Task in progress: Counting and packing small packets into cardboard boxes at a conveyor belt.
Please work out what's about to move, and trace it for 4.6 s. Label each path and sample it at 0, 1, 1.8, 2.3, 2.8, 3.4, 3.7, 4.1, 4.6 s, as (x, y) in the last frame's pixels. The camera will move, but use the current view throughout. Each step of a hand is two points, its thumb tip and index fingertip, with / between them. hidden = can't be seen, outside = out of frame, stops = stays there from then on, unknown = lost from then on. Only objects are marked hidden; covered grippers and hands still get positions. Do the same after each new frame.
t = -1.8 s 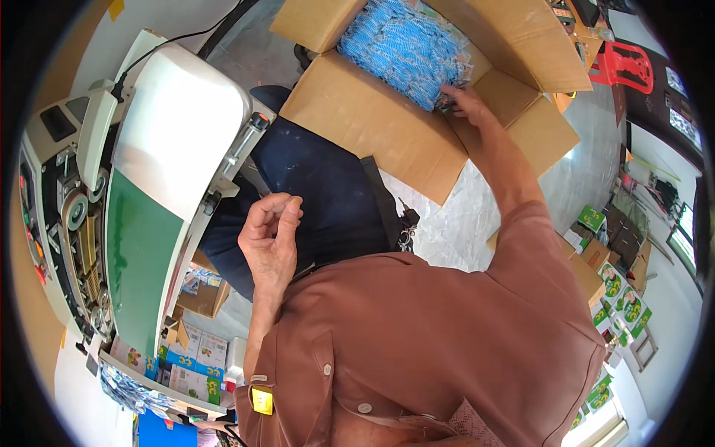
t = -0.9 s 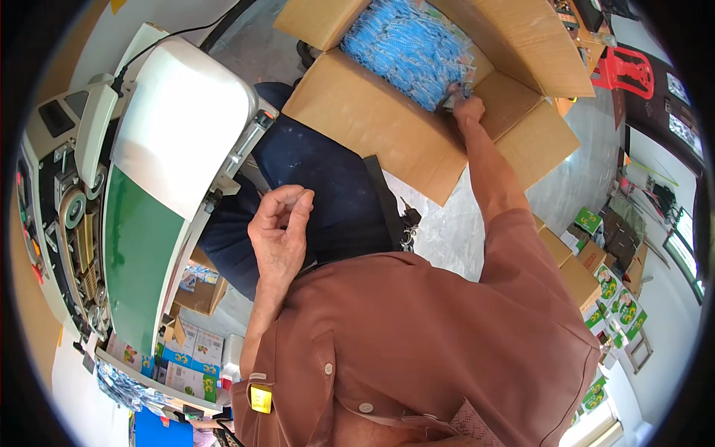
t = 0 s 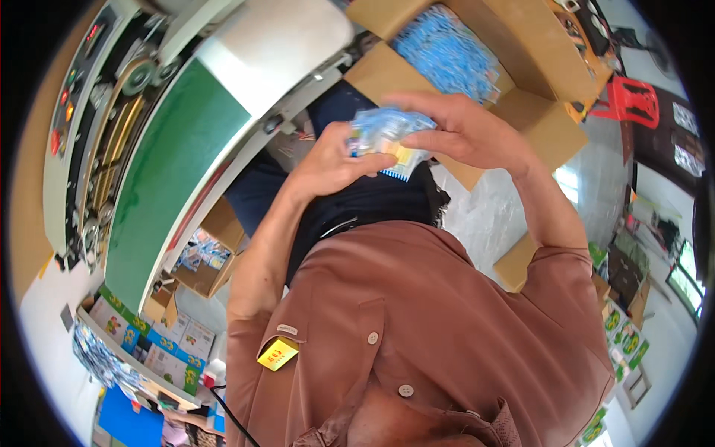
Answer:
clear-backed packet of pink candy sticks: (391, 123) (226, 69) (121, 152) (121, 152) (121, 152) hidden hidden hidden hidden
clear-backed packet of yellow candy sticks: (393, 151) (178, 180) (156, 165) (185, 69) (117, 155) (117, 155) (117, 155) (117, 155) hidden
clear-backed packet of yellow candy sticks: hidden (173, 195) (150, 183) (165, 161) (167, 148) (182, 137) (184, 126) (186, 65) (155, 120)
blue and white candy packet: hidden (159, 216) (139, 202) (136, 184) (139, 178) (146, 173) (149, 166) stops
left hand: (393, 174)/(393, 140) (195, 184)/(180, 165) (167, 173)/(157, 160) (163, 164)/(159, 151) (164, 160)/(161, 143) (165, 152)/(160, 150) (167, 142)/(162, 143) (153, 155)/(154, 144) (148, 169)/(150, 155)
right hand: (418, 140)/(392, 113) (238, 65)/(236, 66) (163, 125)/(174, 121) (194, 61)/(200, 63) (174, 124)/(178, 122) (189, 129)/(190, 131) (187, 128)/(188, 127) (200, 57)/(204, 59) (157, 98)/(173, 98)

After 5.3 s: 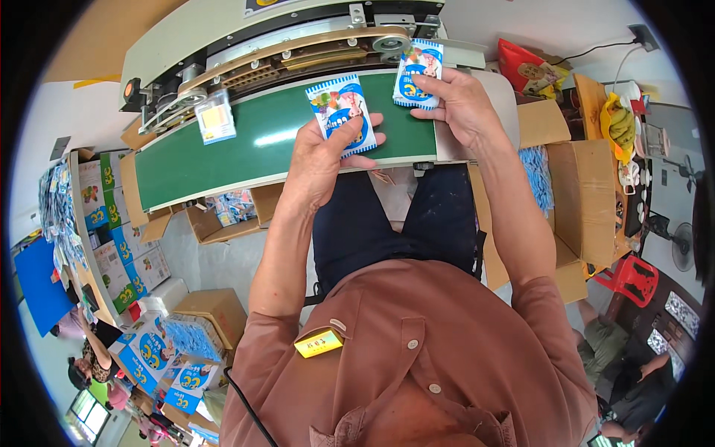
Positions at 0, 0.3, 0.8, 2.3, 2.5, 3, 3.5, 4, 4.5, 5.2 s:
blue and white candy packet: (418, 75) (386, 81) (277, 98) hidden hidden hidden hidden hidden hidden hidden
blue and white candy packet: (341, 114) (329, 113) (391, 112) (362, 110) (362, 110) hidden hidden hidden hidden hidden
clear-backed packet of orange candy sticks: hidden hidden hidden hidden hidden (514, 230) (510, 234) (505, 220) (481, 196) (479, 198)
left hand: (359, 115)/(367, 111) (344, 111)/(355, 109) (393, 142)/(398, 141) (461, 219)/(459, 212) (467, 217)/(463, 210) (465, 217)/(462, 210) (467, 218)/(463, 209) (497, 232)/(497, 216) (482, 209)/(481, 206) (481, 211)/(480, 209)
right hand: (419, 72)/(411, 73) (388, 74)/(383, 78) (398, 111)/(385, 110) (528, 221)/(533, 218) (527, 225)/(530, 222) (517, 237)/(520, 229) (514, 236)/(516, 232) (510, 230)/(510, 217) (522, 211)/(539, 206) (542, 219)/(546, 212)

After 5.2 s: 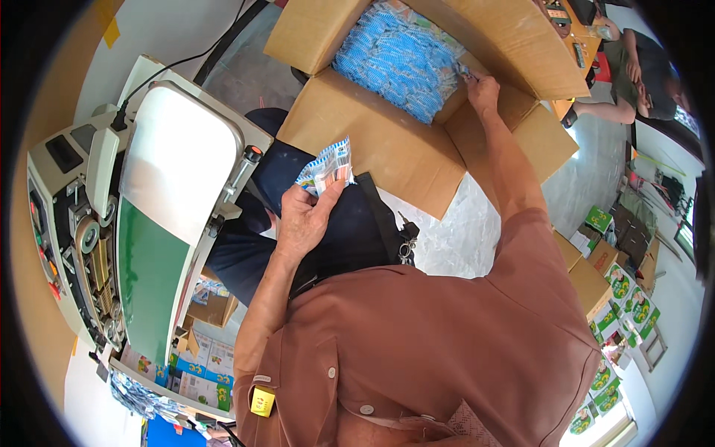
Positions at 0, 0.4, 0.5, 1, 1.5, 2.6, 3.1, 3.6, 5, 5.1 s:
clear-backed packet of orange candy sticks: (330, 169) (396, 190) (403, 203) (257, 287) (198, 297) (150, 312) (143, 291) (142, 292) (147, 272) (149, 268)
blue and white candy packet: (464, 73) (444, 120) (411, 157) (243, 259) (163, 271) (112, 293) (112, 293) (112, 293) hidden hidden
blue and white candy packet: hidden hidden hidden hidden (195, 271) (151, 260) (108, 281) (128, 393) stops
pair of blue and white candy packets: hidden hidden hidden (239, 270) (178, 277) (152, 277) (152, 263) (151, 263) (129, 267) (131, 265)
blue and white candy packet: hidden hidden hidden hidden (195, 317) (154, 330) (148, 313) (145, 312) (146, 288) (147, 284)
left hand: (341, 184)/(343, 176) (376, 195)/(376, 177) (378, 207)/(381, 190) (280, 294)/(269, 281) (215, 305)/(202, 292) (164, 315)/(153, 305) (159, 298)/(152, 287) (157, 300)/(148, 287) (156, 285)/(151, 268) (157, 279)/(153, 264)
right hand: (472, 78)/(470, 67) (471, 117)/(455, 110) (445, 140)/(424, 132) (260, 266)/(243, 246) (186, 254)/(182, 248) (129, 263)/(128, 245) (121, 202)/(134, 196) (117, 240)/(128, 221) (129, 238)/(135, 232) (135, 244)/(138, 236)

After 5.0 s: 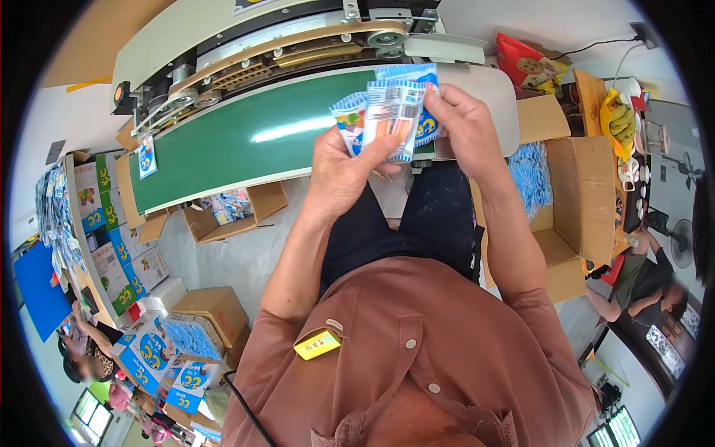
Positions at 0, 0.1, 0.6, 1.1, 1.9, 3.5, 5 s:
clear-backed packet of orange candy sticks: (391, 120) (396, 120) (383, 118) (377, 114) (375, 113) (432, 78) (171, 134)
pair of blue and white candy packets: (416, 101) (413, 102) (406, 102) (413, 100) (429, 90) (194, 125) hidden
blue and white candy packet: (353, 122) (359, 121) (346, 123) (338, 126) (338, 123) (337, 122) (340, 79)
left hand: (390, 135)/(389, 122) (397, 134)/(395, 122) (385, 129)/(384, 118) (379, 128)/(377, 114) (377, 129)/(375, 114) (348, 123)/(357, 116) (382, 150)/(383, 138)
right hand: (431, 93)/(414, 93) (425, 100)/(410, 98) (416, 101)/(400, 101) (433, 100)/(415, 95) (438, 97)/(427, 89) (435, 79)/(425, 78) (357, 88)/(352, 89)

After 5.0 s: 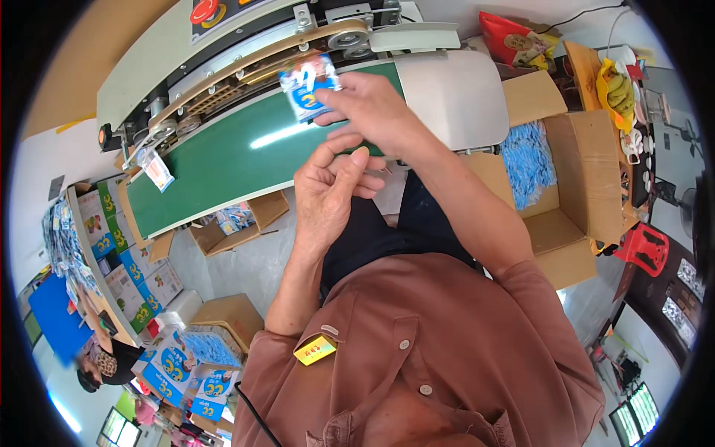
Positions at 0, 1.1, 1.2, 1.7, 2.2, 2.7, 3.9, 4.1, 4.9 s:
blue and white candy packet: hidden hidden hidden hidden (553, 218) (409, 189) (375, 68) (333, 74) (184, 151)
blue and white candy packet: hidden hidden hidden hidden hidden hidden (327, 127) (324, 119) (379, 69)
blue and white candy packet: hidden hidden hidden hidden hidden hidden (281, 138) (279, 133) (303, 120)
blue and white candy packet: hidden hidden hidden hidden hidden hidden (258, 145) (257, 140) (268, 133)
blue and white candy packet: hidden hidden hidden hidden hidden hidden (237, 164) (235, 159) (242, 149)
blue and white candy packet: hidden hidden hidden hidden hidden hidden (222, 169) (220, 163) (225, 149)
left hand: (358, 156)/(360, 142) (471, 199)/(464, 188) (473, 198)/(466, 186) (477, 200)/(472, 188) (520, 221)/(534, 171) (430, 216)/(422, 185) (328, 153)/(287, 118) (326, 144)/(285, 112) (313, 134)/(299, 110)
right hand: (327, 94)/(325, 95) (535, 181)/(547, 166) (536, 182)/(548, 167) (544, 187)/(553, 174) (548, 224)/(544, 196) (424, 210)/(418, 179) (380, 65)/(370, 64) (359, 66)/(350, 66) (382, 64)/(376, 65)

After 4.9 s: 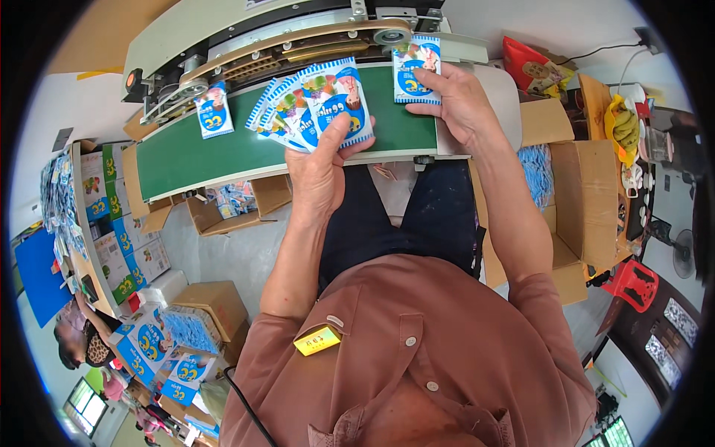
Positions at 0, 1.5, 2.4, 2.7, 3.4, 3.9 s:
blue and white candy packet: (417, 70) (162, 133) hidden hidden hidden hidden
blue and white candy packet: (337, 104) (296, 72) (296, 72) (296, 72) hidden hidden
blue and white candy packet: (298, 112) (435, 84) (273, 85) (273, 85) (273, 85) hidden
blue and white candy packet: (277, 116) (352, 105) (438, 82) (392, 70) (245, 103) (245, 103)
blue and white candy packet: (261, 112) (315, 85) (345, 99) (344, 104) (413, 71) (348, 78)
left hand: (346, 118)/(334, 94) (369, 102)/(370, 94) (368, 112)/(375, 112) (369, 120)/(374, 119) (389, 151)/(394, 150) (430, 190)/(434, 180)
right hand: (417, 68)/(409, 68) (437, 81)/(421, 78) (447, 69)/(432, 73) (403, 53)/(393, 61) (417, 69)/(408, 72) (512, 164)/(517, 152)

